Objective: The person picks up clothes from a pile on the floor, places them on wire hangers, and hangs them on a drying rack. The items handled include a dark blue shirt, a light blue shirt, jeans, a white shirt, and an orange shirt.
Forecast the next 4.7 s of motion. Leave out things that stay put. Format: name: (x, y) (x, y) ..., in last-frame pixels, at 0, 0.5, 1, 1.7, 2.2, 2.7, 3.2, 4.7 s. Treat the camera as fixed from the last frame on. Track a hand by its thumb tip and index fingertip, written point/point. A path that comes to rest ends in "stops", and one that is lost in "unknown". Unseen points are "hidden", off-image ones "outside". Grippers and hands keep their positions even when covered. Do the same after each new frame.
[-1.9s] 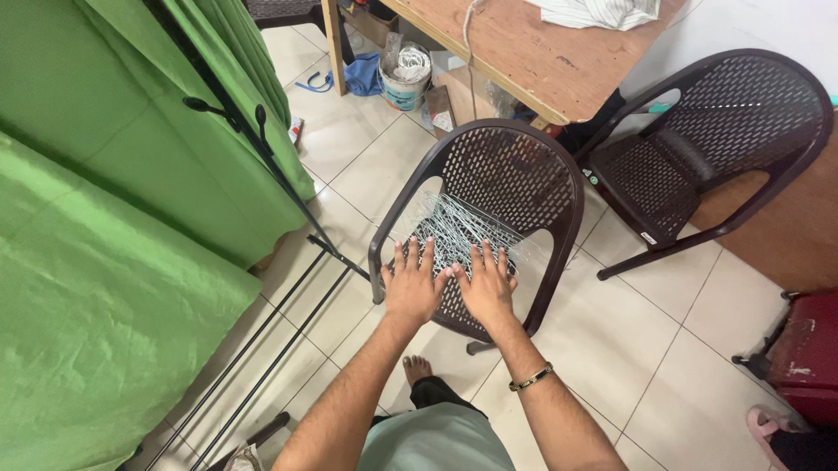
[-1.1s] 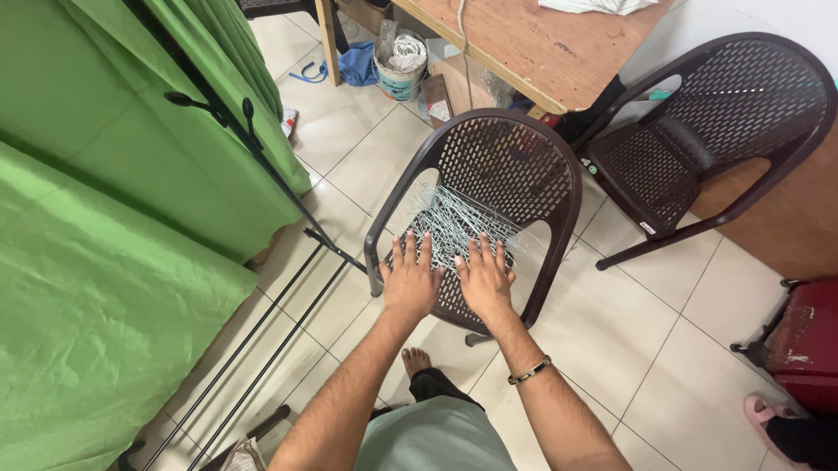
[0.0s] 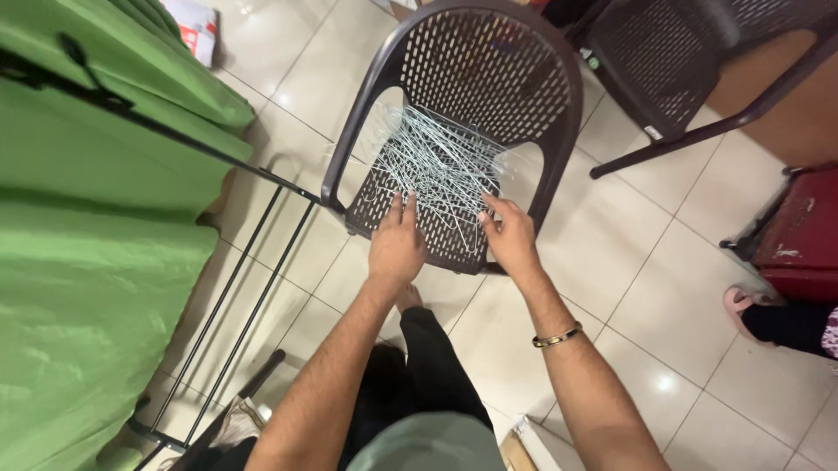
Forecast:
pale wire hanger: hidden hidden hidden (451, 138) (360, 217) (243, 376) outside (94, 468)
left hand: (417, 234)/(409, 194) (429, 203)/(427, 184) (438, 176)/(437, 165) (440, 178)/(429, 158) (381, 228)/(374, 220) (275, 365)/(282, 355) outside outside
right hand: (481, 216)/(484, 196) (469, 171)/(468, 164) (463, 160)/(462, 155) (465, 155)/(466, 155) (381, 258)/(379, 249) (281, 409)/(254, 394) outside outside

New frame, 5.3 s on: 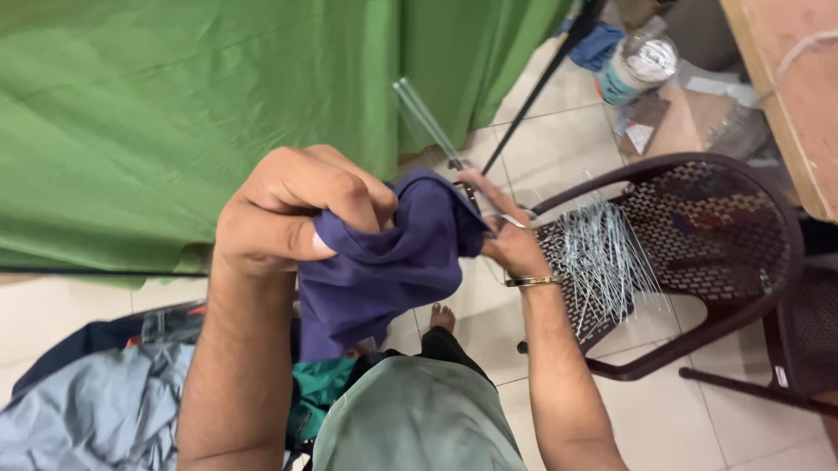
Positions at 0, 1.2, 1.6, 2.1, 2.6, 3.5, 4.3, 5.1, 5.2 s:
pale wire hanger: (454, 160) (558, 152) (708, 185) (837, 247) (573, 176) (517, 189) (465, 185) (440, 183) (447, 188)
dark blue shirt: (386, 262) (505, 248) (525, 237) (530, 204) (486, 204) (461, 194) (453, 245) (409, 236) (408, 242)
left hand: (317, 251)/(355, 255) (498, 245)/(510, 206) (551, 213)/(569, 199) (560, 177)/(573, 160) (496, 127)/(514, 123) (463, 147)/(475, 141) (430, 142)/(437, 137) (347, 78)/(361, 72) (369, 87)/(386, 77)
right hand: (459, 243)/(472, 174) (523, 205)/(542, 207) (785, 244)/(671, 251) outside (651, 270)/(581, 269) (621, 242)/(554, 215) (532, 204)/(493, 221) (472, 232)/(465, 231) (483, 228)/(475, 229)

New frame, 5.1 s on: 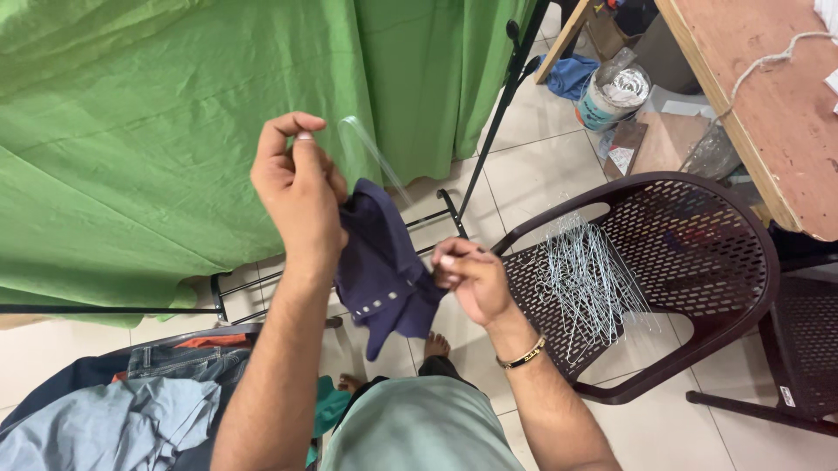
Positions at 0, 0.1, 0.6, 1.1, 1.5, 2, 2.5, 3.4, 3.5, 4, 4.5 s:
pale wire hanger: (412, 216) (419, 220) (428, 221) (438, 221) (454, 225) (432, 235) (431, 242) (425, 252) (428, 254) (460, 244) (476, 240)
dark blue shirt: (386, 268) (389, 272) (407, 298) (434, 294) (413, 288) (402, 234) (391, 241) (397, 252) (406, 249) (436, 279) (437, 264)
left hand: (306, 132)/(318, 126) (327, 139)/(342, 130) (351, 151)/(358, 141) (377, 266)/(377, 235) (379, 233)/(378, 244) (348, 138)/(382, 176) (357, 164)/(353, 185) (325, 192)/(325, 183) (346, 205)/(349, 197) (391, 238)/(409, 210) (369, 198)/(369, 178)
right hand: (446, 261)/(439, 260) (456, 257)/(449, 259) (449, 275)/(433, 277) (502, 252)/(482, 264) (530, 270)/(503, 273) (483, 268)/(478, 273) (481, 257)/(477, 261) (481, 259)/(466, 249) (478, 259)/(463, 249) (469, 207)/(471, 205) (481, 181)/(484, 174)

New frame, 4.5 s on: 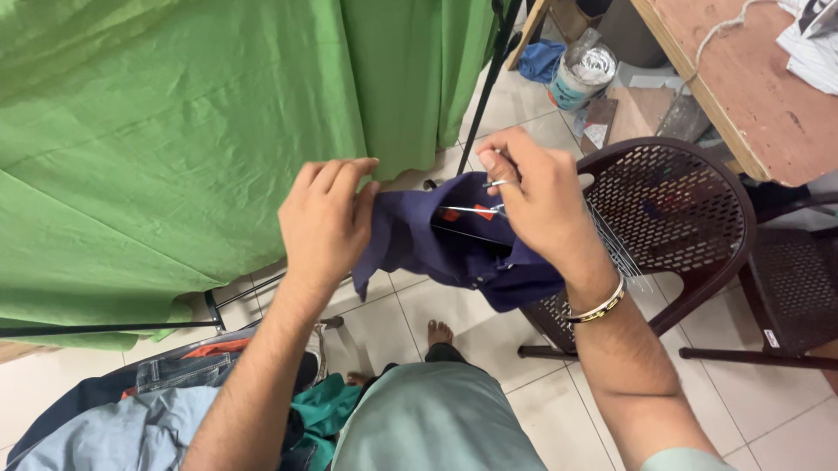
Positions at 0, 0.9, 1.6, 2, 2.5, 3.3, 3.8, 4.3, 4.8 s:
pale wire hanger: (482, 215) (442, 194) (419, 174) (423, 179) (436, 151) (423, 156) (428, 155) (443, 143) (474, 110)
dark blue shirt: (445, 242) (421, 239) (434, 221) (416, 209) (417, 218) (414, 191) (416, 202) (430, 205) (444, 181)
left hand: (373, 184)/(372, 163) (405, 189)/(391, 193) (389, 195)/(375, 193) (380, 196)/(362, 181) (374, 206)/(374, 193) (433, 201)/(420, 189) (422, 189)/(414, 179) (437, 182)/(426, 173) (471, 158)/(445, 134)
right hand: (483, 156)/(485, 150) (466, 201)/(474, 159) (430, 234)/(437, 229) (481, 185)/(500, 160) (484, 192)/(489, 191) (467, 204)/(471, 204) (463, 203)/(469, 204) (472, 199)/(472, 202) (496, 162)/(495, 164)

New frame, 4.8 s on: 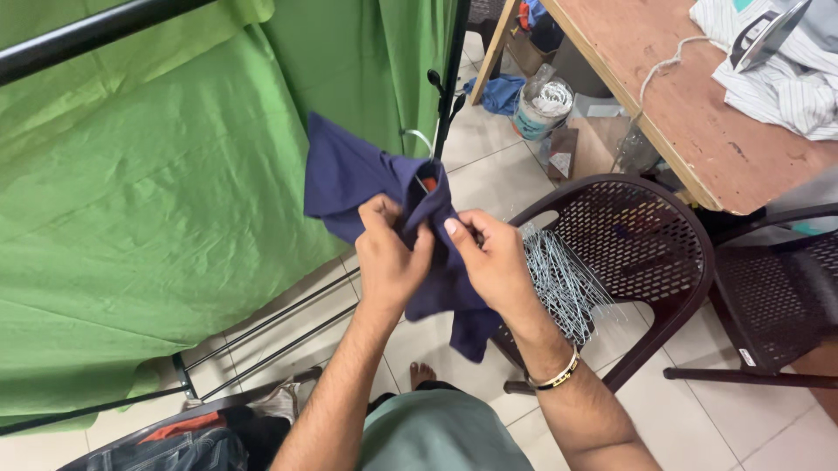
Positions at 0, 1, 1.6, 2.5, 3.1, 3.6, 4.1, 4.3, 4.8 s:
pale wire hanger: (423, 173) outside outside hidden hidden hidden hidden hidden hidden
dark blue shirt: (412, 229) (432, 87) (442, 60) (454, 160) stops
pale wire hanger: hidden hidden hidden hidden hidden hidden (601, 215) (610, 209) (584, 230)
left hand: (422, 222)/(394, 203) (440, 31)/outside (422, 120)/(395, 84) (533, 272)/(543, 257) (577, 269)/(575, 260) (574, 262)/(570, 260) (564, 269)/(560, 265) (563, 275)/(559, 272) (552, 281)/(544, 271)
right hand: (447, 223)/(448, 223) (468, 17)/(480, 18) (488, 103)/(507, 85) (549, 263)/(557, 259) (591, 259)/(591, 256) (606, 237)/(603, 229) (598, 233)/(597, 232) (614, 225)/(615, 222) (578, 248)/(580, 246)

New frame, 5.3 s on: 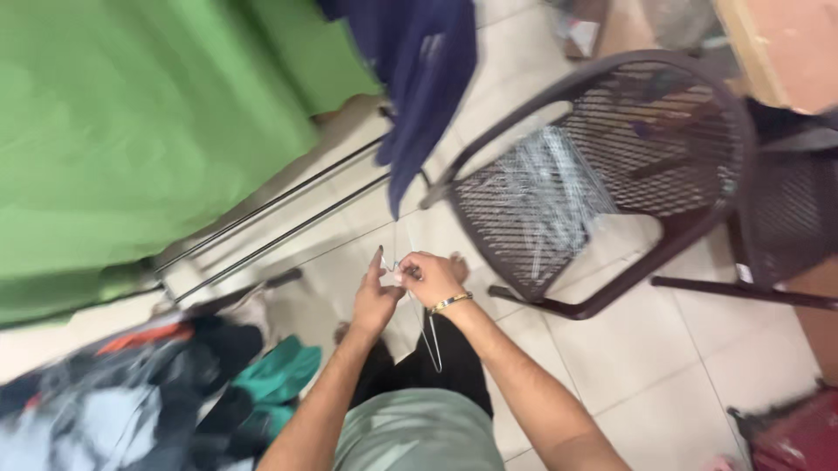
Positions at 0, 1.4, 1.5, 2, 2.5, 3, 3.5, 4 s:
pale wire hanger: (418, 298) (280, 311) (275, 312) (276, 314) (154, 257) (248, 327) (261, 329) (347, 199)
light blue shirt: (92, 425) (92, 425) (92, 447) (65, 457) (196, 341) (255, 246) (260, 235) (331, 276)
left hand: (401, 288)/(375, 248) (118, 410)/(86, 400) (118, 410)/(108, 411) (110, 375)/(94, 380) (269, 367)/(258, 346) (247, 370)/(234, 370) (246, 309)/(309, 278) (197, 296)/(209, 279)
right hand: (397, 275)/(401, 268) (281, 333)/(302, 336) (280, 333)/(298, 334) (275, 335)/(293, 335) (212, 286)/(212, 281) (211, 186)/(202, 170) (239, 182)/(216, 174) (345, 278)/(348, 260)

